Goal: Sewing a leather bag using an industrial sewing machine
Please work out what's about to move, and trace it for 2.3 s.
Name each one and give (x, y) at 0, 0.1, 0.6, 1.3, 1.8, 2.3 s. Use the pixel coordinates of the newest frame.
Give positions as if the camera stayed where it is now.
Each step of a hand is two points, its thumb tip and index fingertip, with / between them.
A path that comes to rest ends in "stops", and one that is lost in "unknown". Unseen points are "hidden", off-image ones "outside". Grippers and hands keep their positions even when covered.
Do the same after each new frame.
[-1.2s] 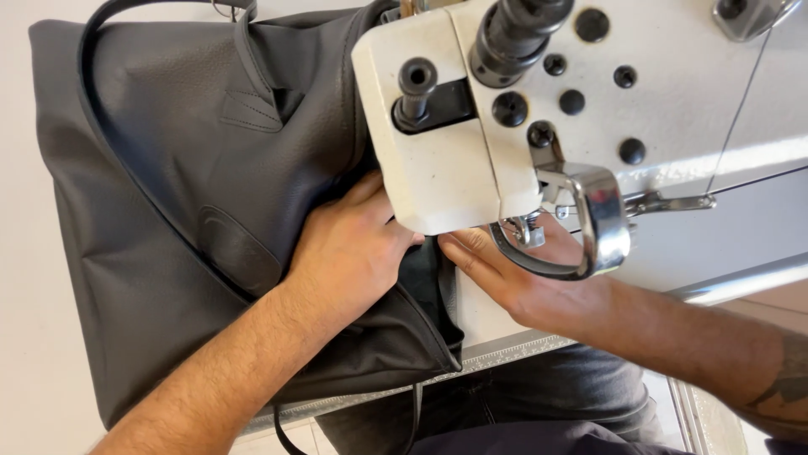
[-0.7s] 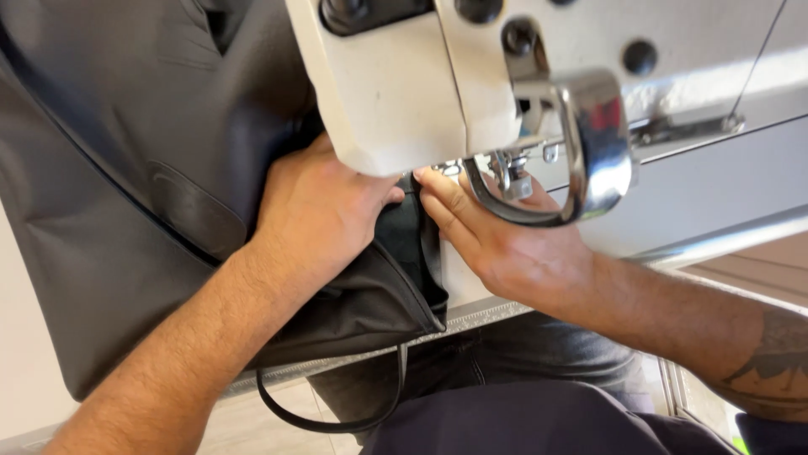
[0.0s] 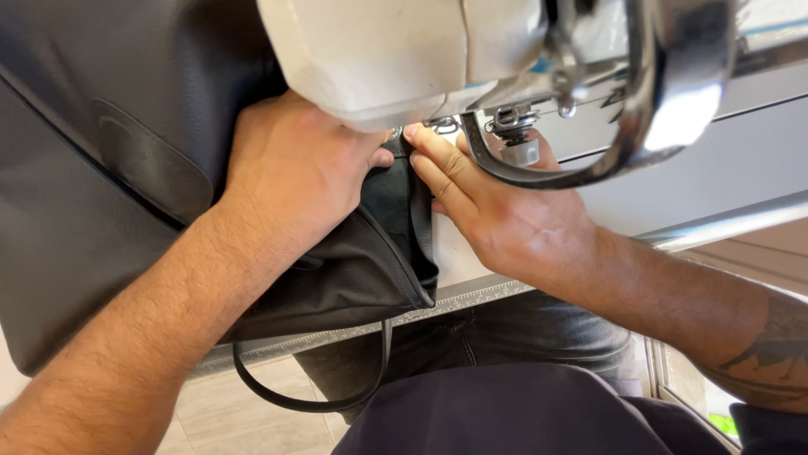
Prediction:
black leather bag: (151, 145) (153, 146) (154, 147) (157, 149) (162, 160) (171, 163)
left hand: (387, 155)/(376, 127) (387, 155)/(365, 138) (386, 149)/(365, 134) (391, 148)/(366, 137) (390, 149)/(360, 138) (386, 146)/(365, 128)
right hand: (431, 196)/(414, 150) (432, 196)/(413, 149) (435, 199)/(416, 149) (433, 196)/(416, 149) (418, 206)/(414, 158) (419, 199)/(413, 154)

